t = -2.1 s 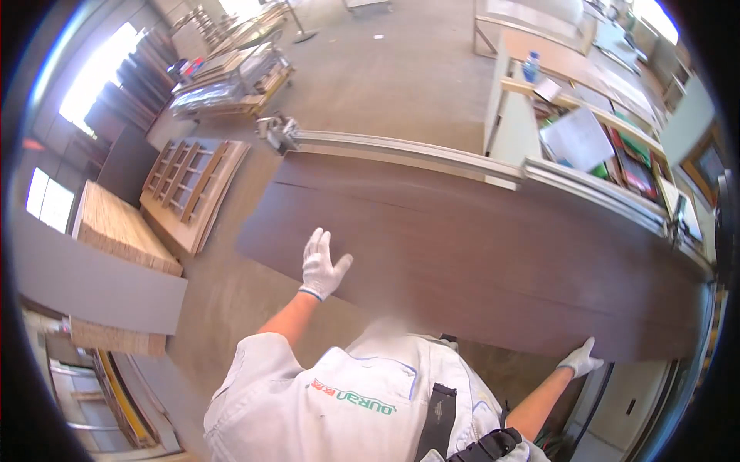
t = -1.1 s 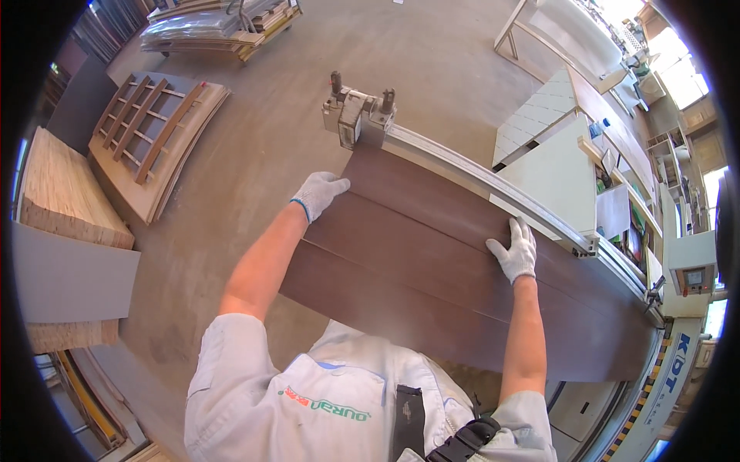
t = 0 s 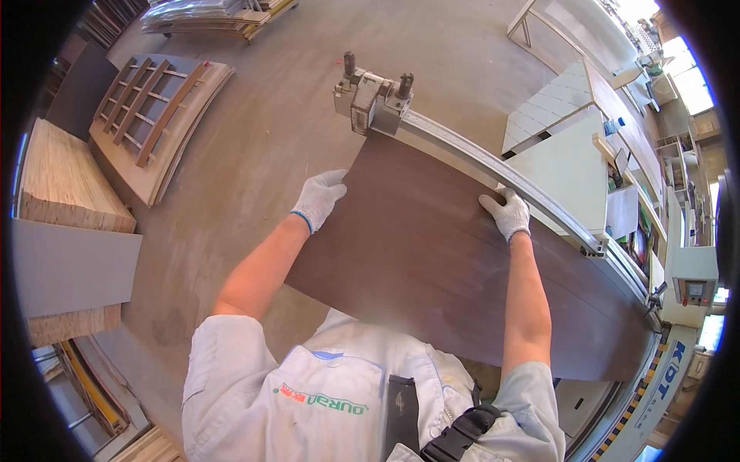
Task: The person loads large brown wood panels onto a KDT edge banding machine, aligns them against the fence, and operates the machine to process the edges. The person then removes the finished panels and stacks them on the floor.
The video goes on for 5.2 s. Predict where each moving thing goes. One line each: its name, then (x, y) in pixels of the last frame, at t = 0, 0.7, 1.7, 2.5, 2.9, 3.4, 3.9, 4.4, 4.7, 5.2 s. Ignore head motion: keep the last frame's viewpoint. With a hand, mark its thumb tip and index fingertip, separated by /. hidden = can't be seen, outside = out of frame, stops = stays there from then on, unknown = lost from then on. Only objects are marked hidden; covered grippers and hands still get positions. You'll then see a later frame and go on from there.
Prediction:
long brown wood panel: (437, 320) (437, 320) (449, 319) (445, 322) (480, 333) (449, 324) stops
long brown wood panel: (457, 268) (462, 267) (475, 269) (468, 272) (513, 286) (468, 274) stops
long brown wood panel: (476, 217) (483, 215) (492, 221) stops
left hand: (344, 188)/(344, 174) (345, 187)/(344, 175) (344, 186)/(345, 171) (333, 179)/(343, 171) (328, 174)/(342, 171) (327, 178)/(342, 172) (329, 178)/(346, 171) (329, 178)/(344, 170) (325, 180)/(343, 176) (318, 245)/(321, 230)
right hand: (482, 199)/(498, 192) (486, 198)/(502, 191) (520, 360)/(511, 359) (517, 359)/(516, 360) (522, 360)/(518, 364) (534, 362)/(525, 366) stops

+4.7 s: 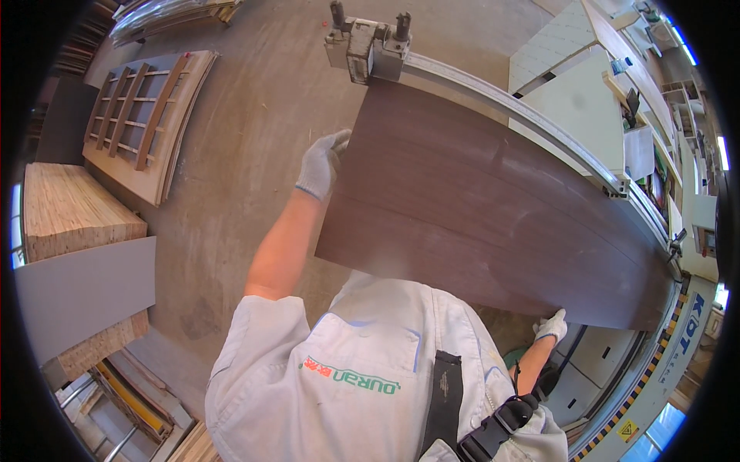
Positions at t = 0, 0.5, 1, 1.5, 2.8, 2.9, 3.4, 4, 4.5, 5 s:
long brown wood panel: (480, 273) (479, 272) (478, 276) (482, 275) (610, 302) (613, 302) (618, 302) (612, 301) (617, 302) (628, 306)
left hand: (331, 138)/(350, 131) (333, 207)/(334, 190) (330, 204)/(331, 188) (327, 208)/(329, 191) (587, 339)/(599, 326) (594, 334)/(607, 321) (604, 319)/(622, 302) (603, 312)/(619, 299) (611, 320)/(628, 300) (698, 254)/(708, 246)
right hand: (564, 308)/(552, 313) (564, 310)/(552, 314) (563, 309)/(552, 312) (561, 308)/(550, 310) (584, 359)/(582, 354) (593, 354)/(591, 351) (635, 327)/(635, 326) (648, 300)/(652, 292) (643, 316)/(648, 308) (642, 313)/(647, 308)

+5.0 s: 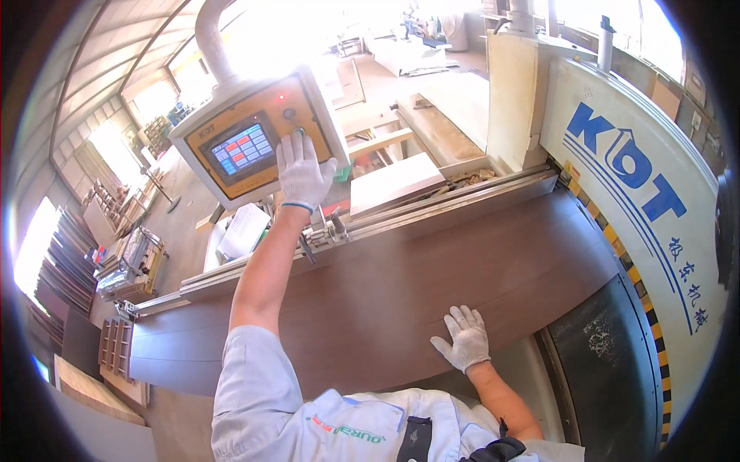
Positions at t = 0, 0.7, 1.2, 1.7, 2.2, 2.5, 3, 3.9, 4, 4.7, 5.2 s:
long brown wood panel: (376, 358) (346, 374) (282, 369) (212, 375) (191, 369) (181, 370) (192, 375) (171, 377) stops
left hand: (335, 166)/(307, 138) (355, 375)/(338, 350) (299, 447)/(283, 432) outside (186, 454)/(183, 451) (172, 427)/(170, 423) (146, 379)/(142, 374) (142, 356)/(148, 360) stops
right hand: (436, 340)/(449, 319) (440, 340)/(451, 319) (402, 337)/(418, 312) (228, 378)/(229, 349) (181, 361)/(181, 337) (182, 356)/(182, 334) (186, 356)/(184, 336) (190, 377)/(196, 369) (190, 376)/(196, 369) (183, 372)/(189, 366) (190, 376)/(196, 372)

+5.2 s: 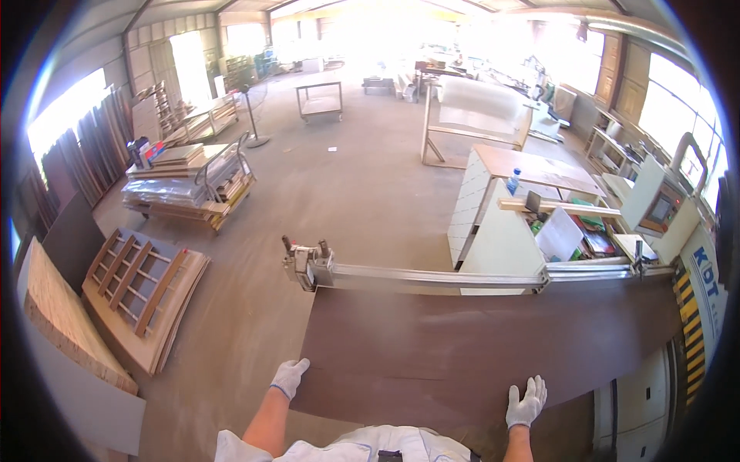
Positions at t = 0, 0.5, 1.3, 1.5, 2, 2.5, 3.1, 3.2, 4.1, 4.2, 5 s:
long brown wood panel: (474, 402) (485, 406) (534, 385) (525, 380) (524, 349) (517, 347) (465, 347) (470, 341) (471, 383) (476, 384) (449, 436)
long brown wood panel: (474, 360) (474, 360) (474, 360) (474, 360) hidden hidden (461, 353) (466, 348) hidden hidden hidden
left hand: (306, 360)/(308, 366) (296, 363)/(298, 371) (291, 352)/(285, 362) (257, 331)/(255, 341) (285, 314)/(275, 328) (299, 309)/(305, 317) (278, 293)/(280, 313) (288, 288)/(286, 309) (295, 362)/(300, 365) (292, 366)/(298, 374) (205, 427)/(215, 418)
right hand: (514, 390)/(532, 380) (527, 400)/(545, 397) (524, 405)/(525, 405) (494, 406)/(495, 403) (501, 370)/(501, 377) (511, 366)/(513, 375) (509, 358)/(508, 360) (507, 351)/(508, 353) (517, 380)/(505, 370) (512, 379)/(506, 368) (518, 436)/(506, 420)

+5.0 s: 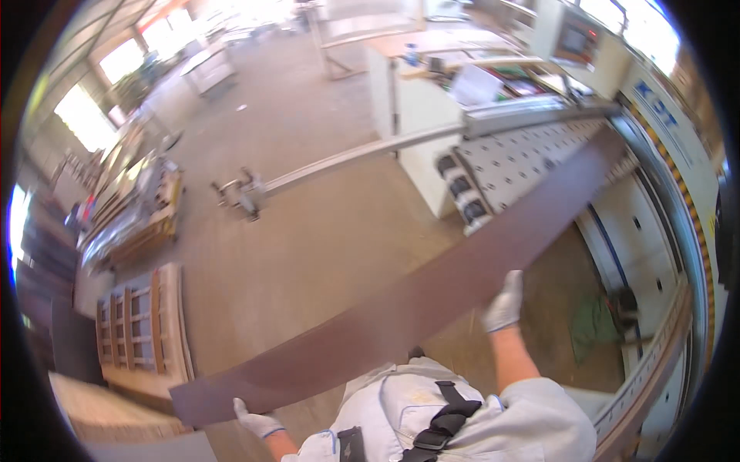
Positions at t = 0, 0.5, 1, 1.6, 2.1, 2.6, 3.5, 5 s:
long brown wood panel: (439, 295) (289, 335) (177, 244) (171, 151) (196, 103) (214, 73) (216, 51) (200, 66)
left hand: (233, 399)/(238, 386) (172, 381)/(177, 372) (134, 271)/(139, 261) (161, 177)/(171, 168) (187, 126)/(197, 123) (194, 117)/(203, 114) (198, 110)/(202, 110) (213, 84)/(215, 83)
right hand: (510, 273)/(491, 262) (452, 280)/(445, 264) (316, 214)/(354, 182) (184, 102)/(191, 88) (206, 58)/(216, 49) (230, 27)/(241, 18) (218, 43)/(217, 44) (200, 67)/(201, 71)

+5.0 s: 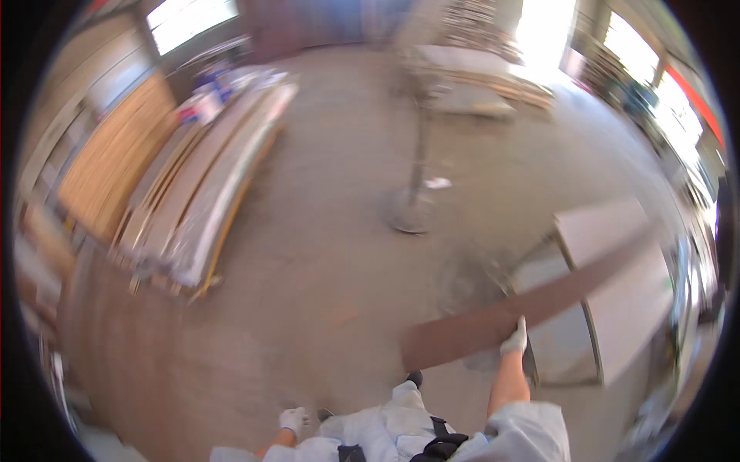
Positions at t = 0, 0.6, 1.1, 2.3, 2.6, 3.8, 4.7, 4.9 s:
left hand: (301, 409)/(305, 412) (212, 427)/(216, 427) outside (109, 383)/(112, 386) (83, 355)/(85, 356) (53, 352)/(55, 353) unknown
right hand: (521, 316)/(512, 314) (248, 355)/(254, 356) (145, 349)/(148, 350) (81, 295)/(82, 295) (78, 312)/(78, 310) (45, 338)/(46, 338) unknown

